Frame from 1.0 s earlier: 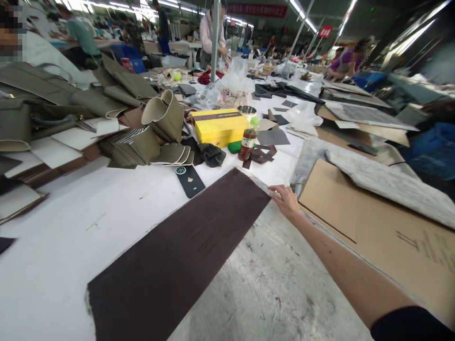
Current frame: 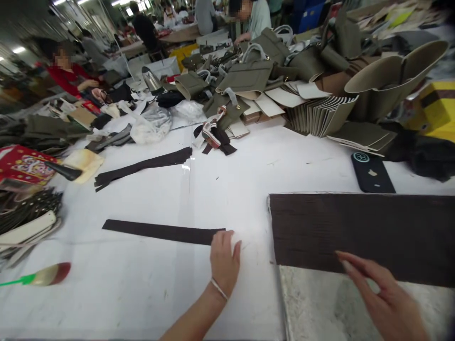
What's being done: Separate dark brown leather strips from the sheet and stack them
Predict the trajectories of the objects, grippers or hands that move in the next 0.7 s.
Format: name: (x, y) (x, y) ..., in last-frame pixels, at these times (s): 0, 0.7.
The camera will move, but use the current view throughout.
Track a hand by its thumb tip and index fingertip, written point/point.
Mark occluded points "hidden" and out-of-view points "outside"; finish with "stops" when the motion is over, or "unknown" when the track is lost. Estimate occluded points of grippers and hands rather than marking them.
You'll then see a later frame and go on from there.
left hand: (239, 245)/(236, 236) (206, 237)/(208, 243)
right hand: (333, 270)/(327, 258) (226, 244)/(227, 237)

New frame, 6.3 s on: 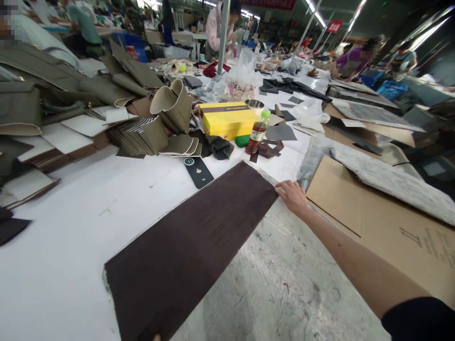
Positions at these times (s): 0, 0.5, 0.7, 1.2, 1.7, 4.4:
dark brown leather strip: (227, 256) (233, 248) (231, 251) hidden hidden hidden
dark brown leather strip: hidden outside outside outside outside (238, 254)
right hand: (277, 188)/(277, 187) (268, 225)/(261, 209) unknown

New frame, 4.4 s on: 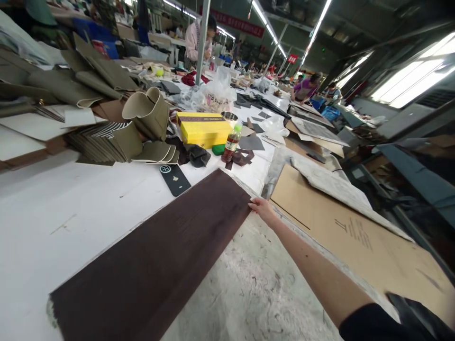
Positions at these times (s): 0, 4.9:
dark brown leather strip: (213, 258) (198, 269)
right hand: (248, 204)/(250, 206) (222, 253)/(212, 234)

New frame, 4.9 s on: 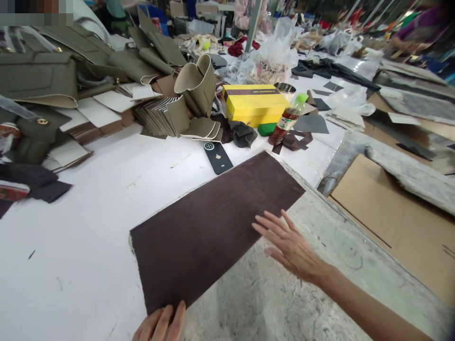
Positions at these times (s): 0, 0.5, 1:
dark brown leather strip: (240, 249) (257, 236) hidden

